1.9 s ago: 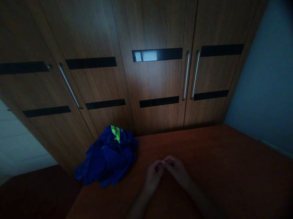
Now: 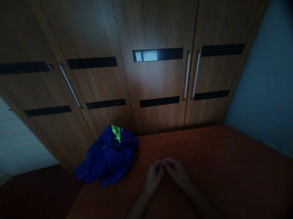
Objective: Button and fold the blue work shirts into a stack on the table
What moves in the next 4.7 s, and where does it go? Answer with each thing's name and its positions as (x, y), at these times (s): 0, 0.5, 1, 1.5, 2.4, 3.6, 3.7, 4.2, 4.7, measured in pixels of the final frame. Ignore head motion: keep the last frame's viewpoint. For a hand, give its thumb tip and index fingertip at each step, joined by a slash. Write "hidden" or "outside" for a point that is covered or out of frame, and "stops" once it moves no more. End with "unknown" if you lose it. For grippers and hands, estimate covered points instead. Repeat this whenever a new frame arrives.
blue work shirt with reflective stripes: (114, 153) (114, 153) (114, 153) (114, 153) (114, 153) (118, 155) (118, 155) (121, 151) (159, 166)
right hand: (164, 162)/(162, 167) (164, 162)/(163, 168) (165, 161)/(163, 162) (165, 163)/(164, 166) (165, 165)/(162, 165) (166, 164)/(165, 166) (165, 164)/(165, 166) (167, 158)/(168, 162) (186, 166)/(182, 149)

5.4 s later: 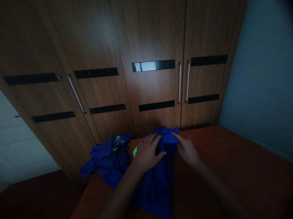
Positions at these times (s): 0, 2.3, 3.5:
blue work shirt with reflective stripes: (155, 172) (181, 142) (170, 173)
left hand: (161, 150)/(160, 136) (101, 86)/(105, 76) (135, 177)/(135, 183)
right hand: (178, 144)/(170, 133) (251, 48)/(229, 44) (194, 156)/(190, 155)

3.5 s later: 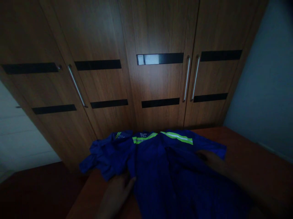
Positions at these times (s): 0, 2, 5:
blue work shirt with reflective stripes: (172, 173) (174, 181) (172, 180)
left hand: (135, 177)/(135, 182) (129, 207)/(134, 191) outside/(168, 206)
right hand: (199, 158)/(194, 156) (219, 187)/(220, 189) (164, 153)/(163, 147)

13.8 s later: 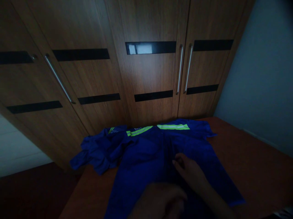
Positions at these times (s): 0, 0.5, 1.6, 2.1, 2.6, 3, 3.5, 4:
right hand: (175, 161)/(175, 161) (180, 166)/(178, 167) (184, 164)/(181, 166) (185, 152)/(182, 152) (180, 154)/(177, 150) (172, 159)/(170, 151) (180, 160)/(175, 153) (175, 171)/(169, 164)

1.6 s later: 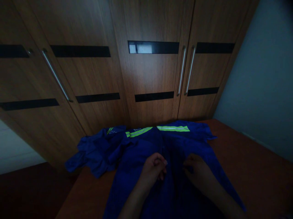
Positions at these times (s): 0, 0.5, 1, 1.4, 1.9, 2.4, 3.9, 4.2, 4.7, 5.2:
left hand: (168, 160)/(165, 162) (166, 158)/(163, 160) (170, 163)/(168, 164) (172, 164)/(171, 168) (168, 161)/(167, 164) (169, 164)/(171, 169) (169, 167)/(171, 167) (170, 169)/(174, 169) (170, 170)/(175, 171) (170, 166)/(170, 167)
right hand: (185, 167)/(182, 169) (187, 155)/(183, 155) (181, 157)/(178, 152) (173, 162)/(171, 153) (182, 163)/(176, 156) (176, 174)/(169, 167) (176, 167)/(174, 165) (176, 166)/(174, 164) (177, 169)/(173, 168) (175, 168)/(174, 172)

